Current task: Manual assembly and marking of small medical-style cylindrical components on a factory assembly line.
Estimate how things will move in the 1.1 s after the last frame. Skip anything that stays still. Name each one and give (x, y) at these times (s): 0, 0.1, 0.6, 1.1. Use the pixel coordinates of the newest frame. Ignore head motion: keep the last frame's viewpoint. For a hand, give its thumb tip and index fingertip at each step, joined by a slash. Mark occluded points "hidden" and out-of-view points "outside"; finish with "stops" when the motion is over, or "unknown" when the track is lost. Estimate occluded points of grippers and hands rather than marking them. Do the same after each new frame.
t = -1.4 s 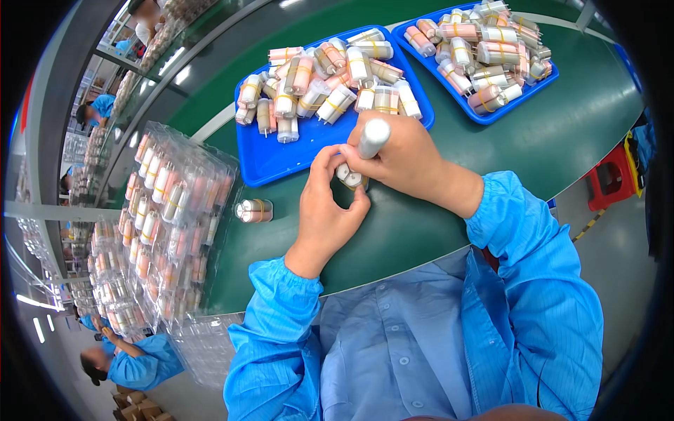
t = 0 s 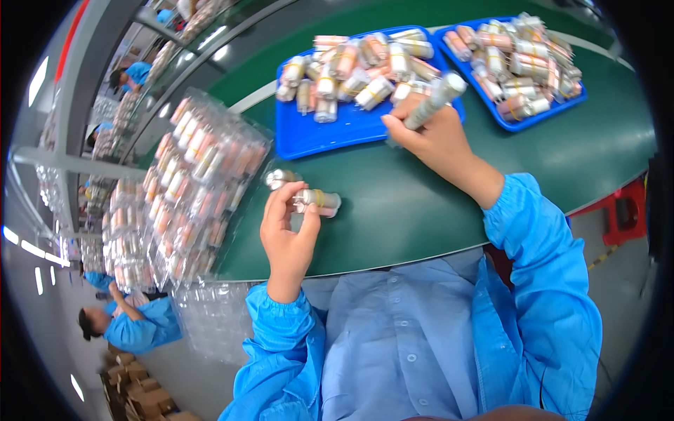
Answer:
grey-white marker pen: (430, 105) (430, 114) (425, 122) (424, 129)
banded bundle of small cylinders: (317, 202) (290, 207) (270, 212) hidden
banded bundle of small cylinders: (282, 179) (282, 179) (256, 192) hidden
left hand: (310, 202)/(303, 179) (288, 209)/(273, 187) (256, 190)/(244, 182) (171, 242)/(152, 224)
right hand: (385, 123)/(393, 124) (384, 128)/(393, 128) (392, 129)/(402, 133) (392, 134)/(401, 139)

